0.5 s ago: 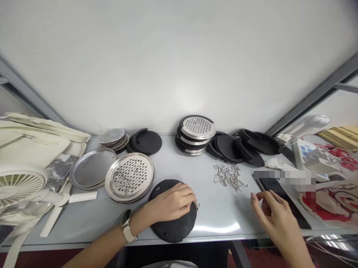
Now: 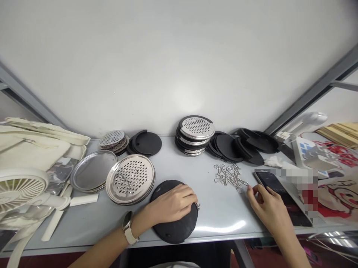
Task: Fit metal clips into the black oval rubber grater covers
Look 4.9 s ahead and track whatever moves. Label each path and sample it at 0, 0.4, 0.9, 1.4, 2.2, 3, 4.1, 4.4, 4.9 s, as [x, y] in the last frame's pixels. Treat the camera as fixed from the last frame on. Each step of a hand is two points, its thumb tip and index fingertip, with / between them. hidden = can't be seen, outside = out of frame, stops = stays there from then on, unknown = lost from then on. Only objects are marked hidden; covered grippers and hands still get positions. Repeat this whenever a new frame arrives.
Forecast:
small metal hook clip: [199, 205] [199, 205] [196, 198] [196, 193] [191, 193] [191, 194] [192, 195] [193, 191] [190, 192]
left hand: [191, 204]/[197, 207] [194, 202]/[199, 205] [192, 199]/[199, 199] [190, 203]/[195, 195] [190, 201]/[192, 193] [190, 202]/[194, 186] stops
right hand: [249, 189]/[254, 198] [215, 204]/[215, 207] [199, 203]/[196, 202] [200, 196]/[198, 198] [194, 196]/[195, 202] [196, 200]/[188, 190] [194, 199]/[189, 191] [198, 195]/[195, 194] [195, 197]/[189, 192]

